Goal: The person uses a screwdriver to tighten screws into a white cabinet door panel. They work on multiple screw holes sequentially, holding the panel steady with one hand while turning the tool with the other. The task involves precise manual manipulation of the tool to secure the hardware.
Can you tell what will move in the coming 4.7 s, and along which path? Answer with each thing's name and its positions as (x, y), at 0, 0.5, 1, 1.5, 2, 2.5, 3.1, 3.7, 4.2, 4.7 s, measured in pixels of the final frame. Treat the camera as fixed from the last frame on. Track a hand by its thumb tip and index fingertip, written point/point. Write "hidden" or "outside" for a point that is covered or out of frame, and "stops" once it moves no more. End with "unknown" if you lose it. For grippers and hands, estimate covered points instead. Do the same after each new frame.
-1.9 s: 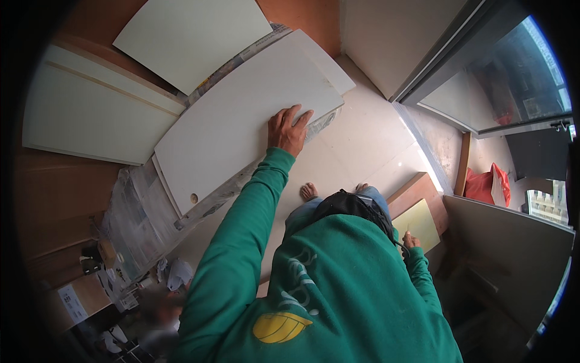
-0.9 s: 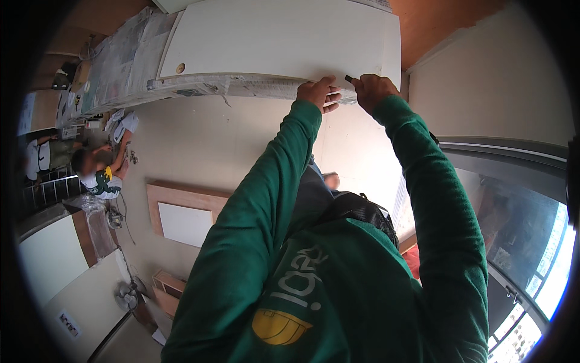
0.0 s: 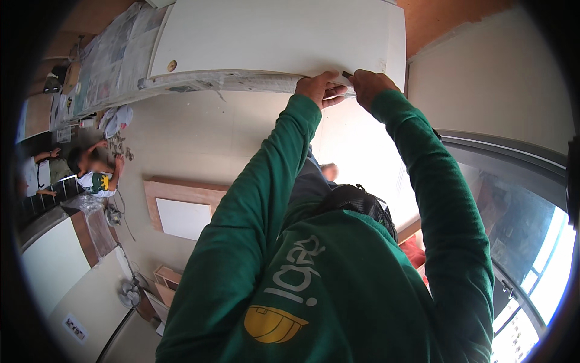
chisel with black and yellow handle: (355, 81) (355, 81) (350, 79) (396, 63) (378, 102) (365, 101) (362, 97) (359, 85) stops
left hand: (336, 72)/(336, 74) (341, 74)/(339, 76) (337, 74)/(339, 78) (339, 78)/(339, 81) (337, 79)/(344, 84) (345, 88)/(348, 94) (357, 98)/(356, 97) (354, 93)/(347, 93) (354, 87)/(349, 87) (357, 85)/(351, 88)
right hand: (354, 82)/(357, 83) (355, 85)/(358, 84) (358, 88)/(360, 87) (394, 68)/(394, 71) (380, 105)/(379, 103) (364, 104)/(367, 106) (364, 98)/(370, 104) (365, 88)/(373, 89) stops

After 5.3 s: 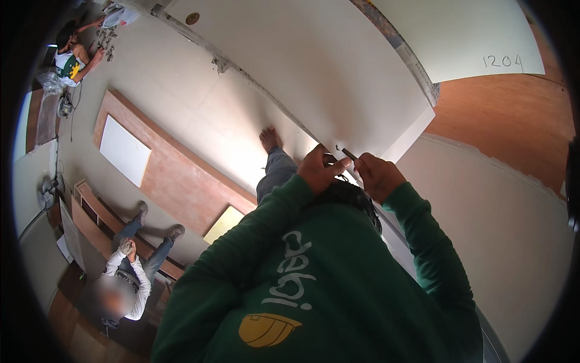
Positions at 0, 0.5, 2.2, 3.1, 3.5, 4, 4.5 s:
chisel with black and yellow handle: (355, 160) (356, 158) (365, 132) (361, 134) (359, 131) (371, 123) (364, 133)
left hand: (347, 161)/(337, 153) (348, 158)/(338, 151) (363, 146)/(340, 138) (352, 143)/(336, 139) (351, 143)/(337, 144) (354, 145)/(335, 142) (355, 142)/(332, 139)
right hand: (356, 162)/(362, 167) (364, 165)/(364, 162) (365, 136)/(376, 133) (359, 137)/(371, 134) (358, 135)/(368, 131) (378, 124)/(381, 120) (366, 136)/(373, 133)

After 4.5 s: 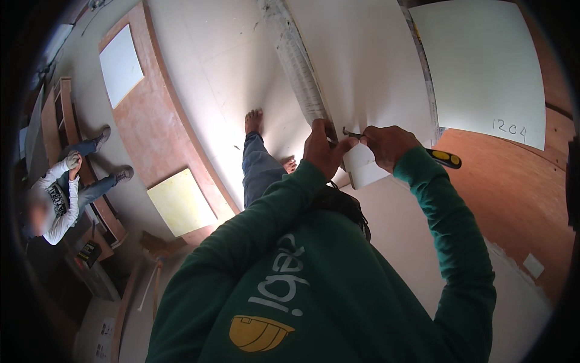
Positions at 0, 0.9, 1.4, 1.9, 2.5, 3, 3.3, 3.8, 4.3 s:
chisel with black and yellow handle: (364, 138) (362, 134) (360, 138) (372, 140) (365, 134) (375, 90) (403, 117) (372, 175) (359, 166)
left hand: (354, 141)/(331, 131) (350, 141)/(329, 135) (349, 141)/(331, 137) (352, 142)/(334, 138) (356, 141)/(331, 131) (352, 141)/(334, 133) (351, 146)/(324, 126) (331, 125)/(343, 102) (324, 137)/(357, 122)
right hand: (366, 140)/(372, 142) (368, 135)/(368, 135) (363, 144)/(368, 144) (373, 139)/(378, 142) (370, 135)/(371, 138) (337, 106)/(338, 102) (391, 120)/(397, 123) (377, 179)/(365, 182) (356, 171)/(350, 172)

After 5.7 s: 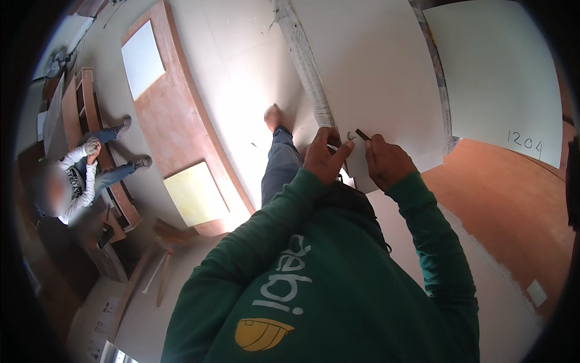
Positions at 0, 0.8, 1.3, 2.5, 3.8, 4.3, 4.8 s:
left hand: (350, 147)/(338, 138) (352, 150)/(339, 138) (349, 145)/(338, 138) (362, 149)/(343, 142) (352, 141)/(339, 136) stops

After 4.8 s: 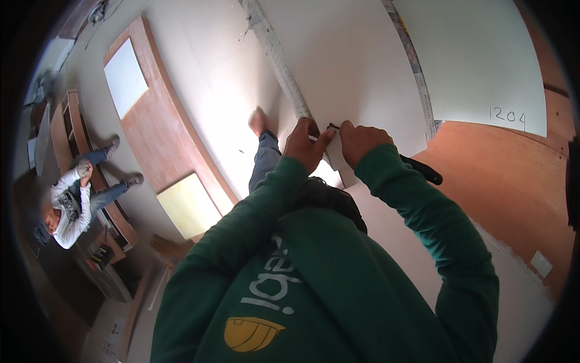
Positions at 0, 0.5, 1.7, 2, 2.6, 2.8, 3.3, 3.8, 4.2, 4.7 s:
chisel with black and yellow handle: (343, 130) (348, 153) (303, 133) (300, 127) (302, 122) (297, 121) (301, 126) (289, 167) (292, 146) (304, 139)
left hand: (331, 134)/(316, 132) (313, 127)/(308, 132) (302, 118)/(332, 117) (299, 112)/(317, 117) (304, 113)/(319, 119) (304, 111)/(315, 118) (304, 114)/(319, 118) (310, 124)/(323, 130) (314, 124)/(317, 124) (310, 126)/(331, 129)
right hand: (348, 139)/(354, 138) (345, 161)/(340, 164) (294, 130)/(288, 140) (295, 120)/(284, 129) (298, 117)/(285, 120) (295, 115)/(279, 119) (298, 126)/(279, 128) (286, 166)/(268, 168) (286, 149)/(278, 152) (290, 145)/(303, 144)

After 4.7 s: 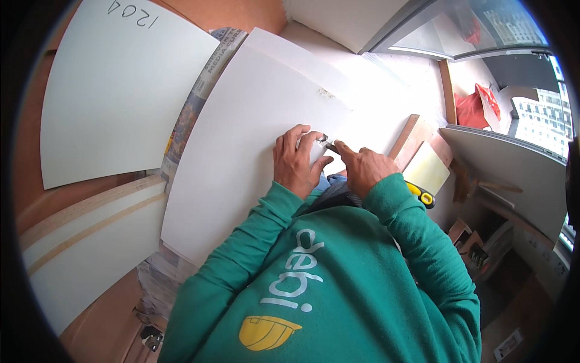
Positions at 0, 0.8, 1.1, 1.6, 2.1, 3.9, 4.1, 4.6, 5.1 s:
chisel with black and yellow handle: (340, 152) (338, 139) (358, 145) (349, 144) (343, 141) (344, 132) stops
left hand: (327, 154)/(318, 136) (329, 150)/(319, 125) (329, 152)/(321, 134) (329, 151)/(322, 139) (336, 145)/(318, 130) stops
right hand: (353, 164)/(343, 149) (349, 146)/(346, 145) (367, 152)/(366, 148) (364, 154)/(364, 148) (364, 150)/(354, 143) (361, 139)/(353, 134) (360, 138)/(353, 132) (350, 134)/(359, 134) (357, 134)/(358, 132)

